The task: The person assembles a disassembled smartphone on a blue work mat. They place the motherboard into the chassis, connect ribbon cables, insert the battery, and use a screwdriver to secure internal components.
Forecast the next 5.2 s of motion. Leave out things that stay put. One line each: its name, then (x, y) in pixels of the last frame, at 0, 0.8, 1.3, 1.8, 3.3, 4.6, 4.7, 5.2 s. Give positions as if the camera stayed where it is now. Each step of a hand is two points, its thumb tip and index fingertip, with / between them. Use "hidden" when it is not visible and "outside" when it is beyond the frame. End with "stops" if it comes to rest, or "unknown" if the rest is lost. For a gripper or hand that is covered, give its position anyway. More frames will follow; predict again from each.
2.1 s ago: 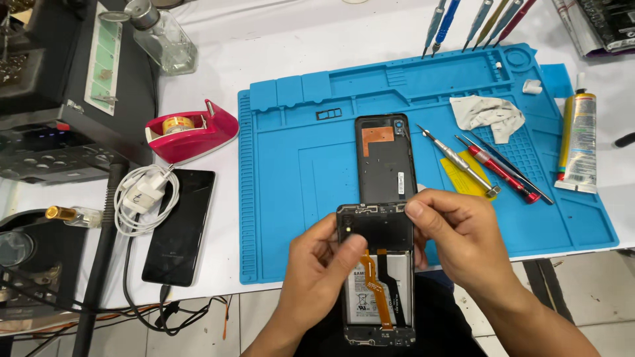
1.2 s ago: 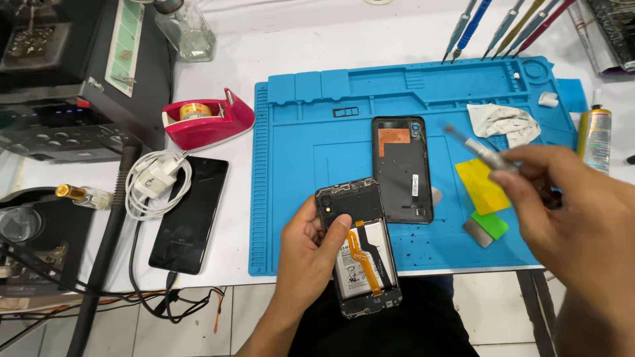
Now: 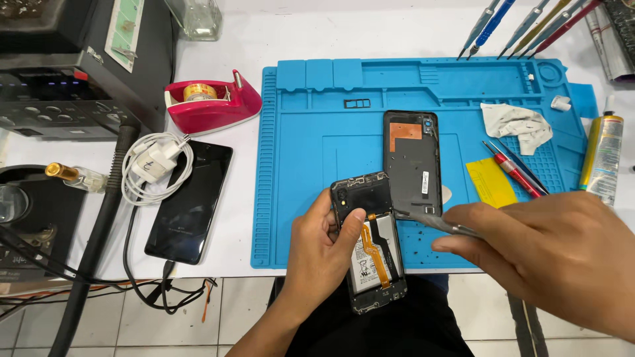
silver precision screwdriver: (458, 229) (449, 225) (456, 224) (454, 221) (456, 162) (451, 215) (455, 214) (457, 214)
left hand: (363, 209)/(365, 210) (363, 210)/(367, 209) (363, 211)/(367, 206) (365, 211)/(368, 208) (358, 206)/(360, 196) (365, 213)/(369, 217) stops
right hand: (446, 255)/(451, 222) (455, 243)/(428, 208) (436, 254)/(465, 220) (445, 233)/(484, 225) (453, 169)/(448, 152) (453, 213)/(439, 216) (461, 213)/(446, 212) (463, 215)/(447, 211)

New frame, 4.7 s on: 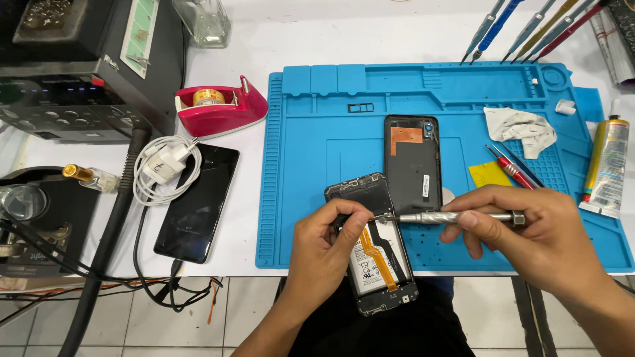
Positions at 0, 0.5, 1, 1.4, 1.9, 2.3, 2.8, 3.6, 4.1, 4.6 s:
silver precision screwdriver: (452, 217) (454, 217) (445, 231) (430, 230) (422, 219) (423, 218) (422, 218) (424, 219) (421, 219) (418, 218)
left hand: (364, 215)/(369, 220) (368, 218)/(371, 219) (370, 228)/(371, 187) (365, 228)/(369, 186) stops
right hand: (459, 217)/(446, 215) (462, 218)/(446, 215) (475, 244)/(445, 239) (457, 240)/(422, 233) (411, 252)/(408, 196) (414, 245)/(403, 193) (413, 237)/(464, 227) (406, 244)/(447, 222) (413, 233)/(416, 211) (405, 234)/(432, 219)

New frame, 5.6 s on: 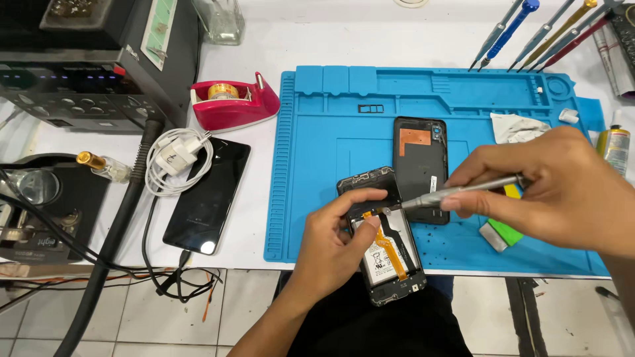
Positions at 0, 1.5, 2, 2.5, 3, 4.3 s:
silver precision screwdriver: (458, 191) (464, 197) (461, 204) (450, 206) (414, 220) (392, 218)
left hand: (377, 217)/(386, 197) (376, 212)/(375, 218) (377, 211)/(376, 220) (384, 217)/(382, 201) (375, 222)/(377, 175) (368, 224)/(376, 177)
right hand: (449, 208)/(446, 191) (457, 208)/(455, 199) (460, 220)/(448, 200) (464, 223)/(447, 205) (443, 218)/(403, 222) (386, 243)/(410, 201)

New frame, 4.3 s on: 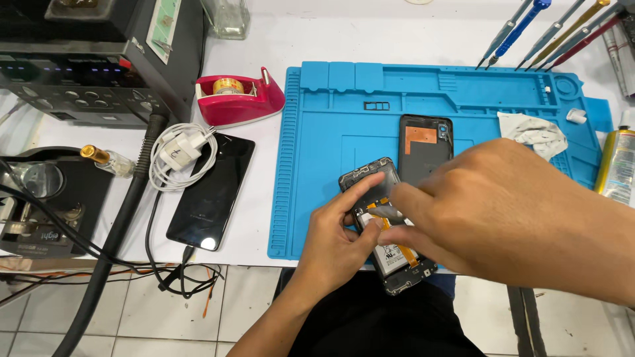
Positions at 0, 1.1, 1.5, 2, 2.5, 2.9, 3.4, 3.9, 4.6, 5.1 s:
silver precision screwdriver: (399, 215) (390, 205) (390, 206) (392, 206) (394, 208) (439, 195) (443, 186) (458, 186) (455, 209) (464, 170)
left hand: (374, 221)/(382, 174) (379, 217)/(377, 174) (376, 221)/(383, 176) (385, 217)/(383, 175) (377, 220)/(383, 175) (380, 218)/(386, 185) (385, 210)/(386, 205) (377, 205)/(377, 209) (373, 203)/(372, 209) (376, 211)/(390, 194)
right hand: (393, 240)/(417, 199) (399, 215)/(396, 199) (391, 213)/(429, 200) (385, 219)/(428, 202) (384, 220)/(422, 206) (429, 214)/(417, 191) (440, 203)/(429, 186) (458, 202)/(447, 183) (455, 228)/(444, 199) (481, 176)/(463, 168)

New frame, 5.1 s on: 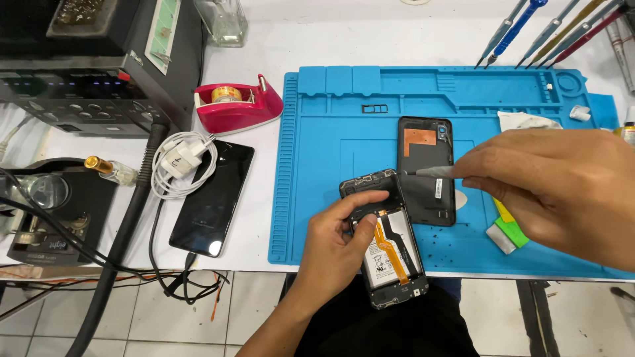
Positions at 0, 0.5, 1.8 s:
right hand: (476, 179)/(457, 171) (460, 193)/(486, 186) (454, 188)/(454, 169)

